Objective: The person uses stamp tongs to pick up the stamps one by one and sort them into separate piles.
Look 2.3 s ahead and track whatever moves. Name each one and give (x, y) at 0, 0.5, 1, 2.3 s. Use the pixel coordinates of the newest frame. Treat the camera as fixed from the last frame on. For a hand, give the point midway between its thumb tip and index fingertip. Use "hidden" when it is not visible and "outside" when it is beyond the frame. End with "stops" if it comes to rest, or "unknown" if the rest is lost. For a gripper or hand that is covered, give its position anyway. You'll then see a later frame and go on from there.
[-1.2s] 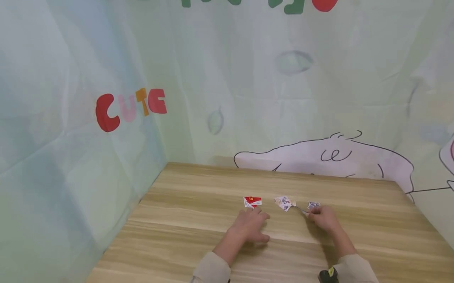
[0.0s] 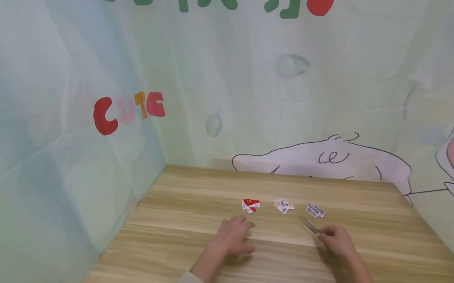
metal stamp tongs: (311, 226) (316, 229) (331, 232) (341, 239)
left hand: (245, 233) (236, 235) (226, 231) (206, 231)
right hand: (309, 232) (313, 235) (327, 240) (333, 246)

